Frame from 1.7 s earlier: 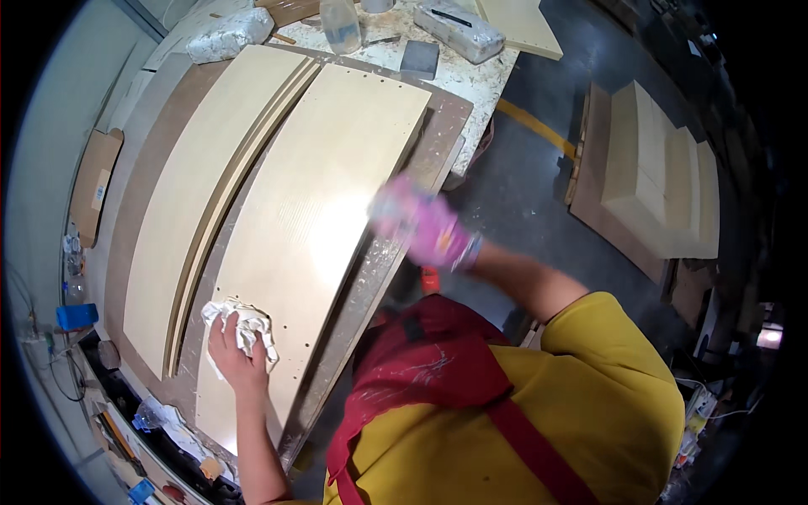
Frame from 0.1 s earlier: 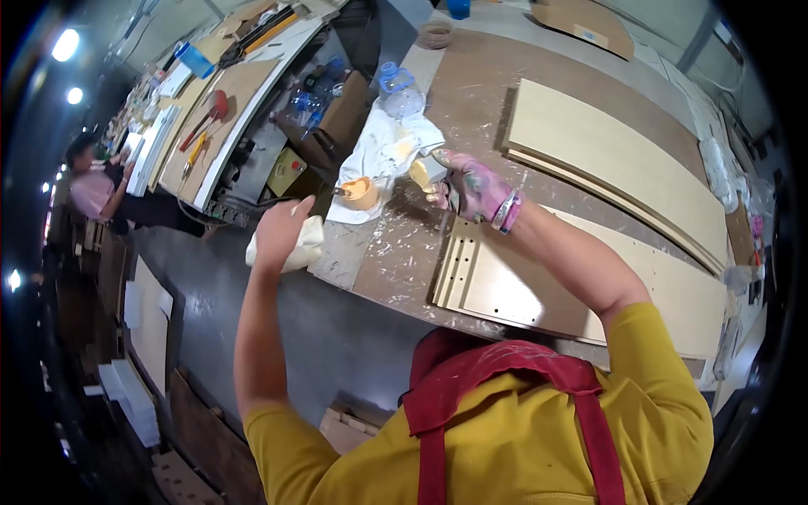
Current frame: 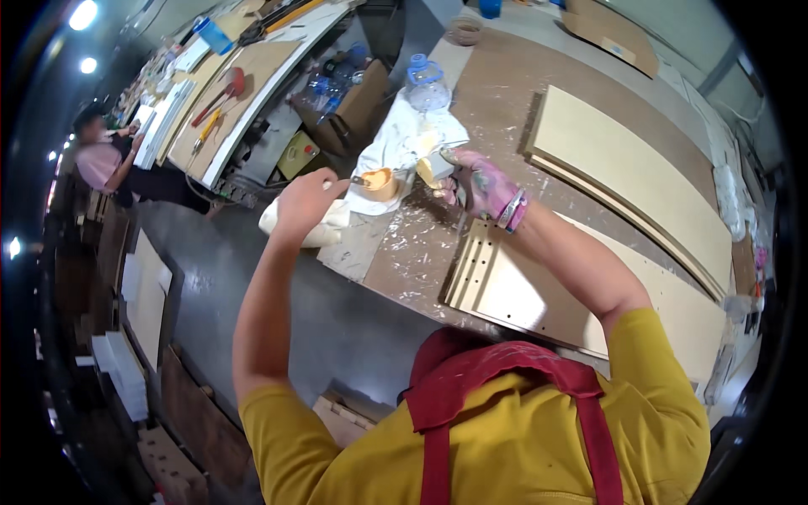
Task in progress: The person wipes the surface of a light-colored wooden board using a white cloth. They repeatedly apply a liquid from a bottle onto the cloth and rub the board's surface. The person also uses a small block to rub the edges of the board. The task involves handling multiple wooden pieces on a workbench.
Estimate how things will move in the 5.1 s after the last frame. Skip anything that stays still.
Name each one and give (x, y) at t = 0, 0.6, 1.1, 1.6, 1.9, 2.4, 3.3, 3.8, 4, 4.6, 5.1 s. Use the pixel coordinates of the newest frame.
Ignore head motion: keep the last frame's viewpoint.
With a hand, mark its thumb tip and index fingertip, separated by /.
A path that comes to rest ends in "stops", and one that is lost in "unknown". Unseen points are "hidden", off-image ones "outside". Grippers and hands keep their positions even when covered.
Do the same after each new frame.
crumpled white cloth: (313, 222) (333, 227) (337, 226) (337, 222) (344, 224) (345, 220) (348, 214) (320, 210) (447, 218) (659, 289) (663, 294)
small grey block with yellow tip: (436, 168) (407, 167) (382, 167) (394, 156) (384, 169) (378, 162) (384, 169) (498, 161) (634, 247) (703, 395) (689, 388)
left hand: (345, 183)/(332, 189) (345, 182)/(339, 190) (333, 182)/(335, 196) (339, 182)/(338, 186) (349, 184)/(347, 187) (354, 183)/(349, 187) (355, 181)/(348, 185) (342, 173)/(330, 161) (466, 179)/(462, 168) (672, 287)/(675, 271) (675, 284)/(680, 275)
right hand: (447, 151)/(437, 156) (407, 166)/(410, 152) (381, 169)/(387, 152) (400, 148)/(399, 147) (384, 160)/(387, 156) (384, 150)/(384, 145) (383, 155)/(387, 151) (493, 165)/(477, 164) (628, 270)/(637, 251) (704, 395)/(708, 394) (685, 388)/(693, 382)

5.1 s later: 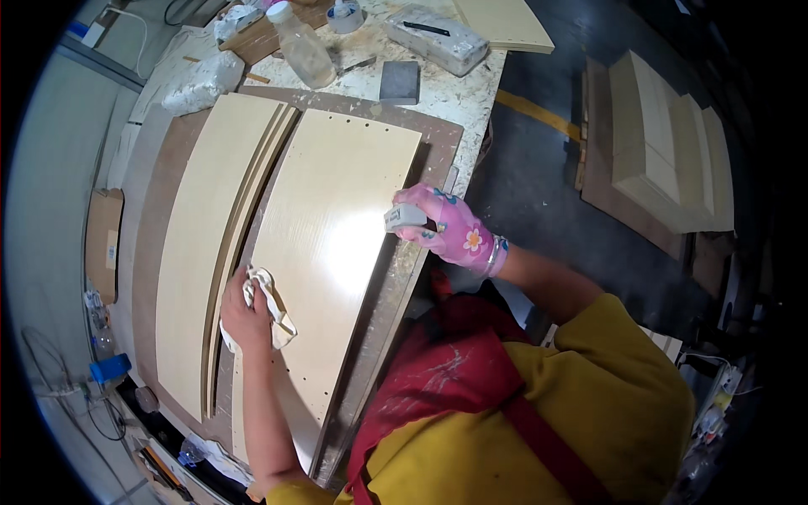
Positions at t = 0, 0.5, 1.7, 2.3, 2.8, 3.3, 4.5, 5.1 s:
crumpled white cloth: (265, 309) (251, 443) (248, 439) (245, 438) (243, 455) hidden (287, 451) (295, 451)
small grey block with yellow tip: (404, 218) (373, 302) (319, 437) (308, 490) (250, 438) (289, 503) (211, 445) (213, 414)
left hand: (253, 283)/(243, 271) (248, 416)/(232, 415) (249, 422)/(237, 416) (253, 430)/(229, 406) (208, 452)/(214, 439) (292, 420)/(286, 414) (293, 447)/(272, 440) (297, 443)/(279, 438)
right hand: (399, 235)/(397, 203) (377, 304)/(367, 274) (323, 445)/(312, 427) (319, 497)/(309, 493) (246, 445)/(236, 431) (292, 499)/outside (216, 452)/(204, 440) (219, 418)/(209, 409)

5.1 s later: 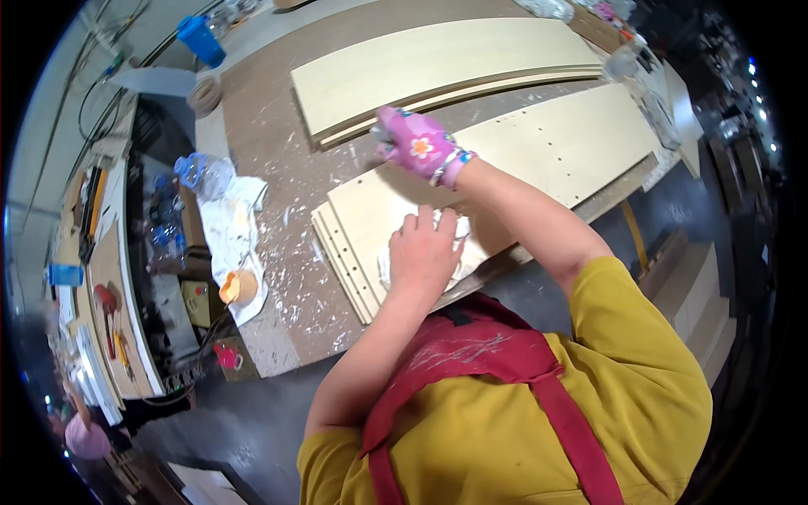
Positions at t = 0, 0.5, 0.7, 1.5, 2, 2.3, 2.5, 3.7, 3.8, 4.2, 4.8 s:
crumpled white cloth: (436, 250) (438, 248) (445, 245) (511, 176) (583, 90) (544, 115) (465, 141) (421, 261) (474, 239) (613, 171) (629, 163)
small grey block with yellow tip: (381, 133) (476, 101) (539, 82) (610, 74) (629, 112) (625, 120) (629, 118) (627, 108) (625, 111) (624, 110) (672, 160)
left hand: (457, 241)/(446, 217) (438, 242)/(428, 217) (445, 236)/(429, 214) (511, 170)/(499, 148) (587, 90)/(572, 71) (556, 113)/(540, 98) (473, 130)/(446, 119) (440, 260)/(422, 245) (489, 243)/(476, 222) (621, 196)/(634, 166) (627, 179)/(637, 162)
right hand: (382, 142)/(384, 124) (477, 108)/(480, 99) (535, 89)/(534, 84) (612, 73)/(613, 77) (630, 126)/(634, 108) (638, 124)/(634, 115) (640, 121)/(636, 112) (637, 105)/(634, 98) (636, 107)/(633, 101) (634, 105)/(626, 99) (680, 164)/(676, 157)

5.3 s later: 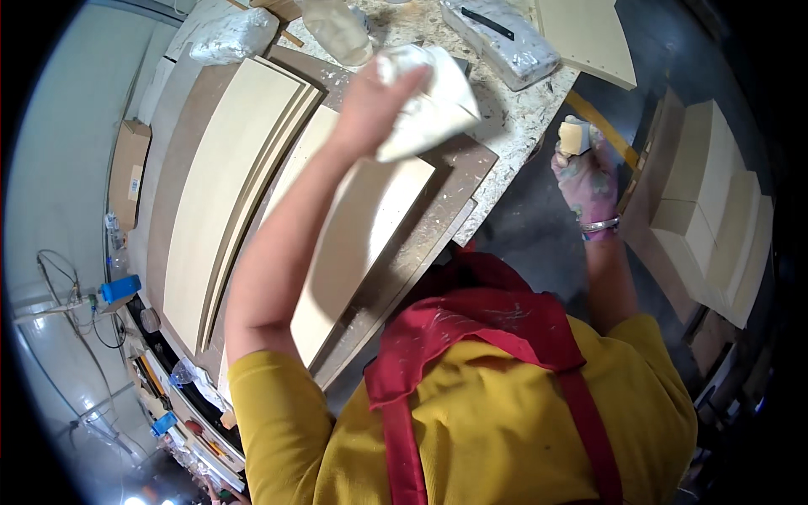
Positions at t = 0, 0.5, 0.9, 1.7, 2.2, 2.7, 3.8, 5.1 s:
crumpled white cloth: (427, 101) (412, 115) (285, 113) (300, 362) (200, 337) (215, 355) (236, 428) (250, 434)
small grey block with yellow tip: (576, 138) (537, 147) (532, 151) (395, 126) (353, 125) (306, 61) (324, 24) (370, 159)
plain light wooden board: (217, 183) (217, 183) (217, 183) (217, 183) (217, 183) (238, 193) (224, 245) (293, 320)
left hand: (422, 71)/(414, 64) (431, 119)/(406, 98) (292, 83)/(288, 86) (302, 364)/(288, 348) (186, 324)/(179, 322) (198, 339)/(204, 341) (212, 412)/(216, 408) (240, 439)/(243, 438)
right hand: (600, 134)/(581, 122) (555, 129)/(531, 128) (557, 141)/(528, 133) (411, 104)/(386, 104) (361, 104)/(347, 102) (303, 45)/(309, 46) (322, 13)/(319, 7) (388, 140)/(355, 146)

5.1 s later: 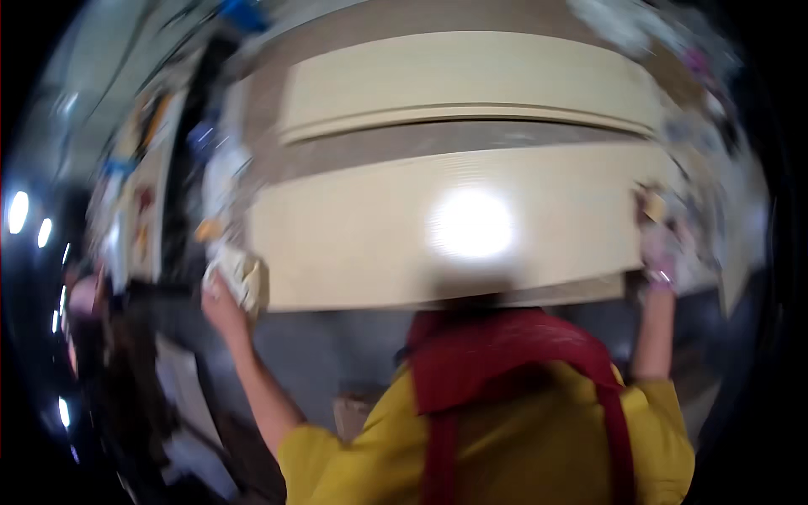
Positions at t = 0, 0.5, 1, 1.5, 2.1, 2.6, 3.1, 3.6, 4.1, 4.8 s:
crumpled white cloth: (237, 278) (572, 171) (572, 168) (568, 167) (566, 160) (573, 160) (438, 138) (295, 188) (310, 185) (300, 191)
small grey block with yellow tip: (656, 206) (690, 185) (670, 161) (678, 196) (684, 259) (677, 264) (658, 270) (622, 280) (521, 288) (343, 306)
plain light wooden board: (461, 225) (539, 209) stops
left hand: (222, 273)/(221, 274) (578, 180)/(570, 150) (578, 174)/(575, 148) (573, 168)/(568, 142) (572, 160)/(566, 135) (584, 160)/(574, 135) (442, 125)/(446, 105) (307, 193)/(307, 162) (320, 191)/(316, 156) (308, 203)/(314, 160)
right hand: (678, 213)/(658, 191) (700, 184)/(699, 171) (673, 159)/(666, 139) (680, 202)/(674, 179) (678, 264)/(690, 253) (667, 264)/(680, 258) (649, 269)/(664, 264) (609, 278)/(629, 270) (502, 290)/(531, 279) (324, 304)/(346, 297)

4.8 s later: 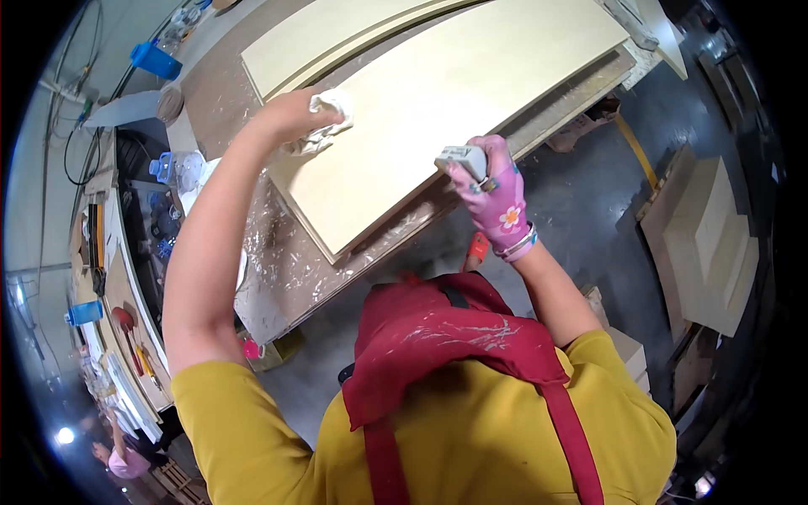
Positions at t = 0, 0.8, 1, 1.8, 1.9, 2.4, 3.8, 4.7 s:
crumpled white cloth: (321, 124) (419, 123) (408, 150) (408, 143) (406, 145) (400, 163) (477, 51) (558, 1)
small grey block with yellow tip: (461, 162) (418, 11) (276, 149) (246, 165) (239, 146) (256, 120) outside (593, 26)
left hand: (342, 120)/(321, 91) (435, 124)/(406, 90) (450, 138)/(419, 112) (447, 137)/(417, 98) (446, 140)/(418, 99) (447, 145)/(428, 114) (483, 52)/(464, 33) (568, 4)/outside
right hand: (437, 178)/(457, 151) outside (296, 151)/(263, 152) (256, 164)/(237, 174) (249, 143)/(232, 146) (261, 130)/(264, 116) outside (601, 22)/(591, 16)

